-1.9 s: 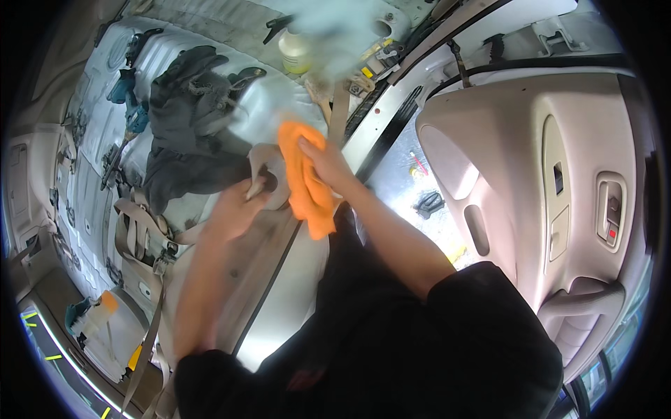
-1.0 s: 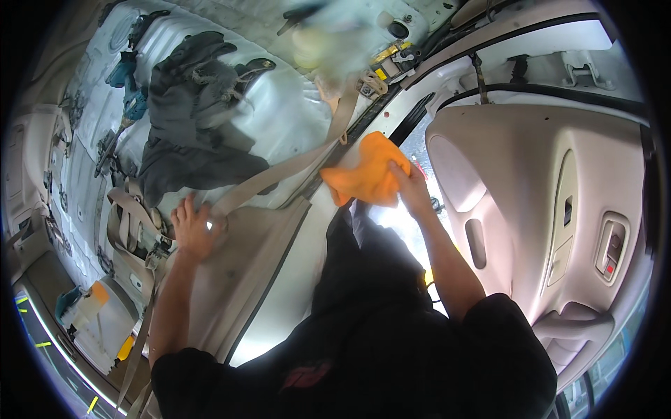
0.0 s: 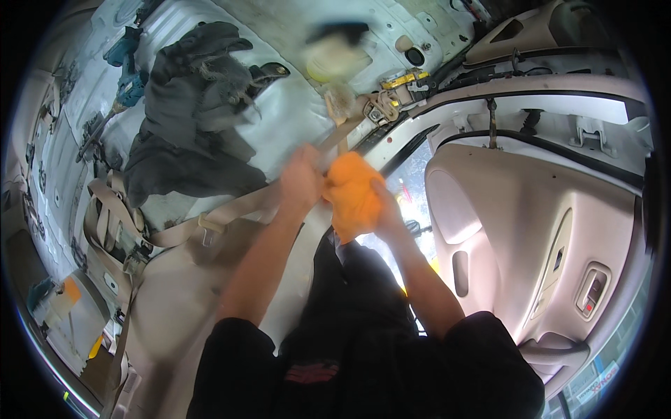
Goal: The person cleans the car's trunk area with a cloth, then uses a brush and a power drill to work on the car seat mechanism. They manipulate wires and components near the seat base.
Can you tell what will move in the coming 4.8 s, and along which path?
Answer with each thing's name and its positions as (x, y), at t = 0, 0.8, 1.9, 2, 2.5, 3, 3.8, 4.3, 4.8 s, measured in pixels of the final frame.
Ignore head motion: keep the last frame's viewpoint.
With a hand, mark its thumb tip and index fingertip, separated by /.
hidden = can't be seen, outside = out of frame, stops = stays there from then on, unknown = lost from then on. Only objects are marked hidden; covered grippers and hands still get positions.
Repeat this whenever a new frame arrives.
orange microfiber cloth: (352, 195) (362, 175) (346, 165) (345, 175) (347, 170) (337, 180) (355, 182) (356, 171) (328, 212)
beige seat belt: (315, 155) (313, 148) (322, 136) (315, 133) (326, 146) (319, 145) (346, 119) (347, 103) (362, 125)
left hand: (315, 169)/(316, 158) (312, 163)/(309, 157) (318, 168)/(316, 169) (308, 164)/(308, 163) (321, 174)/(320, 173) (302, 183)/(303, 180) (337, 131)/(338, 136) (335, 132)/(326, 117) (291, 167)/(295, 175)
right hand: (375, 180)/(359, 176) (379, 158)/(377, 148) (353, 128)/(353, 128) (350, 145)/(341, 148) (349, 131)/(352, 129) (338, 145)/(337, 140) (372, 154)/(366, 147) (373, 139)/(366, 136) (346, 160)/(341, 158)

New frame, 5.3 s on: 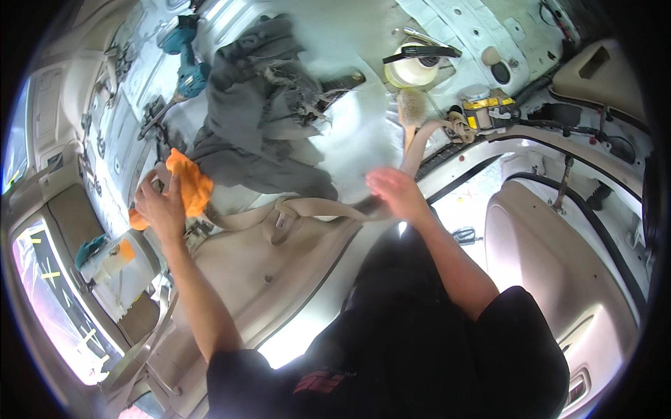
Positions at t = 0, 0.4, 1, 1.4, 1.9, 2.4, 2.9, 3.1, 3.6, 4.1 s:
beige seat belt: (409, 166) (409, 166) (409, 166) (409, 166) (434, 132) stops
dark grey frayed cloth: (255, 117) (255, 117) (293, 174) (317, 184) (331, 165) (355, 180) (351, 176) (350, 177) (352, 184) (353, 185)
left hand: (170, 171)/(154, 179) (242, 156)/(244, 162) (290, 255)/(301, 196) (313, 236)/(292, 236) (424, 144)/(422, 129) (440, 128)/(434, 125) (436, 137)/(429, 130) stops
right hand: (373, 182)/(368, 180) (337, 203)/(335, 180) (281, 357)/(297, 344) (385, 297)/(376, 272) (453, 184)/(453, 177) (439, 167)/(439, 159) (438, 150)/(431, 145) (437, 147)/(429, 143) (440, 149)/(435, 142) (434, 150)/(430, 148)

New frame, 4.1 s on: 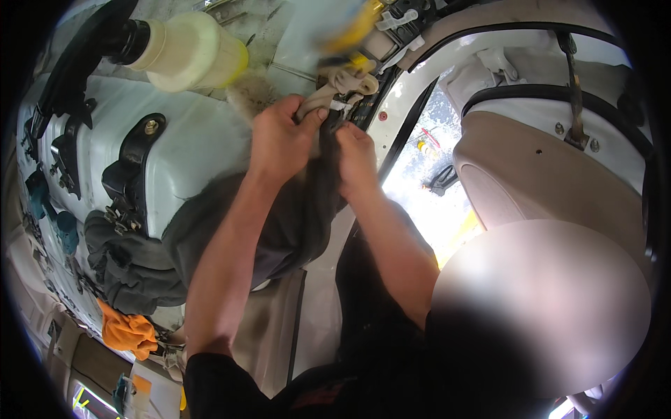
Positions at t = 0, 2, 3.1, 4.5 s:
beige seat belt: (315, 105) (311, 141) (310, 113) (308, 113)
dark grey frayed cloth: (267, 230) (265, 229) (223, 229) (219, 228)
left hand: (321, 111)/(312, 113) (309, 126)/(311, 134) (320, 124)/(317, 127) (318, 121)/(315, 130)
right hand: (333, 131)/(324, 132) (381, 146)/(372, 122) (327, 150)/(322, 153) (323, 157)/(320, 157)

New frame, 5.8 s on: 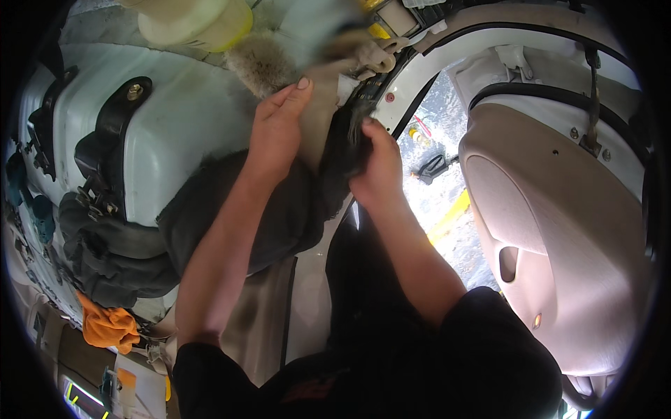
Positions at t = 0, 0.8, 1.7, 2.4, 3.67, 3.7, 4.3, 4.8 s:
beige seat belt: (318, 115) (311, 133) (311, 86) (314, 94) (314, 120) (316, 121) (331, 118) (338, 122)
left hand: (310, 80)/(326, 90) (305, 82)/(330, 87) (300, 77)/(319, 83) (295, 78)/(326, 76) (295, 77)/(333, 73) (295, 77)/(334, 75) (332, 107)/(331, 104) (333, 135)/(335, 106)
right hand: (356, 126)/(344, 116) (323, 118)/(325, 106) (313, 124)/(313, 113) (321, 123)/(326, 112) (346, 142)/(346, 132) (359, 138)/(357, 127) (376, 147)/(378, 132) (366, 115)/(367, 103)

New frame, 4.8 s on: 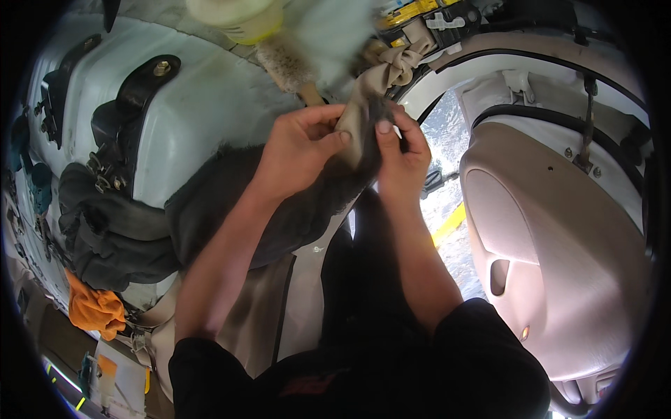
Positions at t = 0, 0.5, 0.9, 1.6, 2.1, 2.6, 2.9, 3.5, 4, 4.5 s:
beige seat belt: (354, 126) (328, 117) (340, 114) (376, 119) (385, 120) (382, 119) (380, 127) (382, 125) (382, 116) (380, 113)
left hand: (348, 137)/(351, 111) (349, 191)/(342, 160) (258, 194)/(275, 179) (319, 112)/(332, 100) (359, 86)/(368, 96) (341, 95)/(349, 100) (367, 97)/(369, 107) (368, 102)/(371, 116) (367, 110)/(370, 123) (366, 120)/(368, 134)
right hand: (380, 122)/(381, 111) (366, 179)/(368, 162) (342, 117)/(342, 116) (382, 111)/(372, 103) (388, 78)/(374, 81) (389, 72)/(373, 80) (382, 70)/(369, 77) (383, 71)/(368, 83) stops

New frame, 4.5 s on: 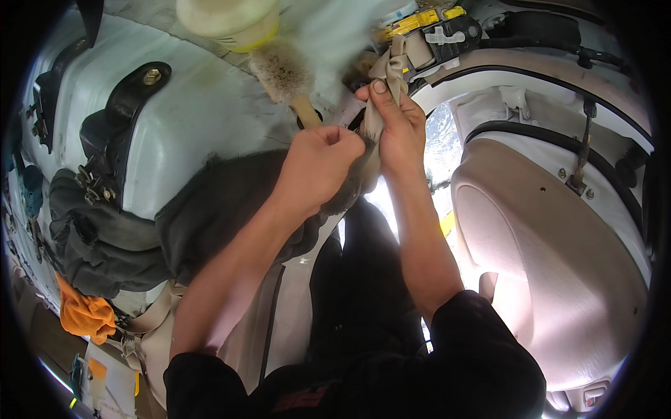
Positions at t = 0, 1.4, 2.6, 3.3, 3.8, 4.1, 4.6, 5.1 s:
beige seat belt: (372, 128) (383, 112) (374, 122) (377, 111) (371, 134) (371, 120) (359, 124) (376, 102)
dark grey frayed cloth: (204, 209) (200, 213) (205, 216) (201, 214) (196, 218) (206, 216) (210, 221) (213, 220)
left hand: (357, 135)/(359, 148) (358, 132)/(355, 142) (350, 166)/(346, 172) (354, 140)/(351, 151) (314, 126)/(315, 124) (356, 148)/(351, 144) (343, 141)/(338, 162) (351, 119)/(344, 146)
right hand: (377, 83)/(360, 96) (368, 115)/(362, 118) (368, 105)/(359, 114) (367, 102)/(356, 109) (384, 103)/(359, 109) (375, 100)/(357, 107) (366, 98)/(350, 109) (367, 94)/(351, 107)

